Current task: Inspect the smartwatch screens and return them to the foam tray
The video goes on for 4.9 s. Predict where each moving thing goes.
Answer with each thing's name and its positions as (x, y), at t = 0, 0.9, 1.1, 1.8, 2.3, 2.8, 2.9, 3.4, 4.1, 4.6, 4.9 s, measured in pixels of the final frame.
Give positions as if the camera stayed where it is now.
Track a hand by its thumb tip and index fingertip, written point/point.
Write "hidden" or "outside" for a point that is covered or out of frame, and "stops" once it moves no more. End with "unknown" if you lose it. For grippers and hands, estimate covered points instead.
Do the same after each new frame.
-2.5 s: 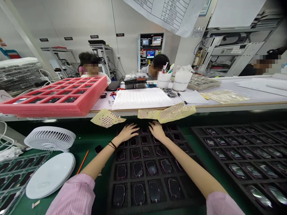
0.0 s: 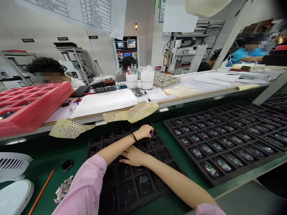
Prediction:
stack of purple smartwatches: (151, 133) (142, 135) (134, 129) (128, 147) (132, 142) stops
purple smartwatch: hidden hidden hidden hidden (117, 142) (121, 138) (124, 140) (120, 145) (117, 141) (119, 140) (119, 140)
left hand: (150, 136)/(153, 133) (141, 139)/(144, 134) (137, 135)/(136, 127) (132, 154)/(133, 140) (115, 132)/(121, 131) (120, 141)/(123, 133) (122, 144)/(126, 136) (121, 147)/(122, 143) (120, 140)/(122, 136) stops
right hand: (120, 162)/(117, 154) (120, 153)/(117, 151) (124, 143)/(121, 145) (126, 146)/(126, 143) (128, 140)/(128, 138) (128, 140)/(128, 138) (128, 140)/(129, 138) (128, 140)/(129, 137) (128, 141)/(129, 137) (126, 144)/(127, 139) (126, 144)/(127, 139)

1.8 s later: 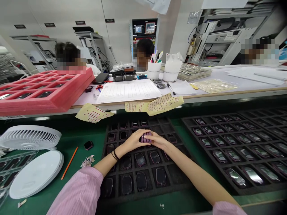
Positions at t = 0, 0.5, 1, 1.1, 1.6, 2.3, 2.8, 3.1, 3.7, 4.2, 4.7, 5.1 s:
stack of purple smartwatches: (146, 138) (149, 133) (149, 134) (150, 133) (150, 133) (150, 133) (149, 134) (149, 134) (161, 124) (165, 122) (165, 124) (161, 125)
purple smartwatch: hidden (134, 131) (138, 128) (140, 130) (136, 135) (133, 131) (136, 129) (136, 129) (140, 126) (153, 118) hidden hidden
left hand: (149, 145)/(151, 131) (133, 122)/(138, 121) (137, 131)/(140, 124) (139, 134)/(143, 127) (137, 137)/(138, 133) (137, 130)/(139, 126) (138, 129)/(139, 125) (139, 129)/(139, 125) (142, 128)/(143, 123) (156, 119)/(156, 117) (157, 120)/(160, 115) (161, 129)/(163, 120)
right hand: (144, 136)/(143, 134) (146, 131)/(145, 129) (146, 131)/(145, 129) (146, 131)/(146, 129) (147, 131)/(146, 128) (146, 132)/(146, 128) (144, 134)/(144, 130) (144, 135)/(144, 130) (156, 124)/(157, 119) (160, 121)/(161, 118) (161, 121)/(162, 118) (160, 120)/(157, 122)

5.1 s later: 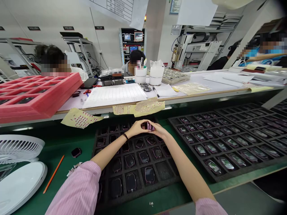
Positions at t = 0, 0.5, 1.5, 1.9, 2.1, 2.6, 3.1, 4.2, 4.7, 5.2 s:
stack of purple smartwatches: (149, 126) (153, 122) hidden hidden hidden hidden hidden hidden hidden hidden
stack of purple smartwatches: hidden hidden (135, 131) (132, 128) (126, 134) (125, 133) (115, 137) (103, 142) (124, 141) (127, 140)
left hand: (149, 130)/(151, 121) (151, 124)/(149, 116) (136, 136)/(138, 131) (135, 133)/(135, 126) (127, 137)/(129, 131) (126, 138)/(128, 132) (114, 142)/(119, 138) (99, 147)/(106, 141) (127, 147)/(129, 133) (130, 146)/(132, 133)
right hand: (148, 121)/(146, 123) (153, 124)/(152, 121) (154, 129)/(154, 121) (155, 122)/(158, 116) (157, 120)/(158, 116) (154, 122)/(154, 119) (139, 134)/(135, 129) (132, 142)/(128, 139) (125, 138)/(122, 138) (125, 141)/(125, 138)

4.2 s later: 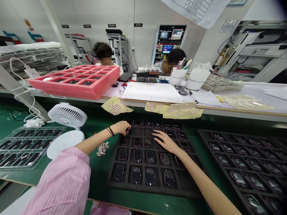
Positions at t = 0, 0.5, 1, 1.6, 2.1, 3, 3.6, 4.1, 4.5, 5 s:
stack of purple smartwatches: (127, 130) (150, 135) (152, 136) (159, 132) stops
purple smartwatch: hidden hidden hidden (142, 128) (136, 123) (139, 122) stops
left hand: (124, 134)/(130, 130) (152, 141)/(156, 130) (154, 142)/(158, 130) (143, 123)/(148, 125) (138, 120)/(142, 117) (138, 123)/(140, 124) stops
right hand: (155, 139)/(151, 134) (152, 133)/(148, 132) (151, 136)/(150, 133) (155, 131)/(155, 128) stops

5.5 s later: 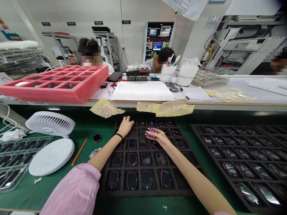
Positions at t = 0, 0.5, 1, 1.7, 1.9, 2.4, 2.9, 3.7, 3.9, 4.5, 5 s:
stack of purple smartwatches: (153, 133) (153, 133) (153, 133) (153, 133) (153, 133) (153, 133) (153, 134) (141, 131) (137, 131) hidden hidden
left hand: (132, 123)/(133, 124) (132, 123)/(133, 124) (132, 123)/(133, 124) (132, 123)/(133, 124) (132, 123)/(133, 124) (132, 123)/(133, 125) (123, 127)/(127, 126) (144, 137)/(146, 129) (141, 136)/(142, 128) (124, 139)/(121, 127) (130, 140)/(132, 134)
right hand: (148, 132)/(149, 129) (148, 132)/(149, 129) (148, 132)/(148, 129) (148, 132)/(148, 129) (149, 132)/(148, 129) (148, 132)/(148, 129) (148, 133)/(148, 130) (150, 125)/(146, 126) (151, 126)/(149, 124) (140, 139)/(137, 130) (133, 153)/(129, 142)

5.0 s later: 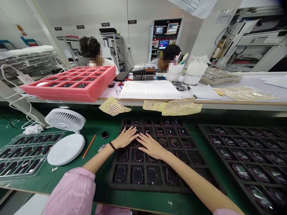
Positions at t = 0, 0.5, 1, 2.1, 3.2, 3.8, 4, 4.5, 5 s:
stack of purple smartwatches: hidden (123, 142) (137, 141) (150, 142) (160, 137) (157, 135) (162, 132) (164, 130) (164, 130)
purple smartwatch: hidden hidden hidden hidden hidden hidden (150, 130) (150, 133) (149, 136)
left hand: (135, 138)/(138, 132) (123, 145)/(126, 141) (137, 144)/(139, 137) (147, 145)/(153, 140) (162, 144)/(164, 135) (160, 141)/(162, 130) (155, 135)/(155, 128) (151, 138)/(153, 134) (147, 139)/(154, 135)
right hand: (139, 150)/(135, 139) (139, 153)/(133, 147) (137, 163)/(134, 160) (169, 127)/(164, 124) (165, 123)/(161, 121) (155, 136)/(154, 133) (157, 132)/(156, 129) (160, 127)/(160, 126) (160, 128)/(159, 126)

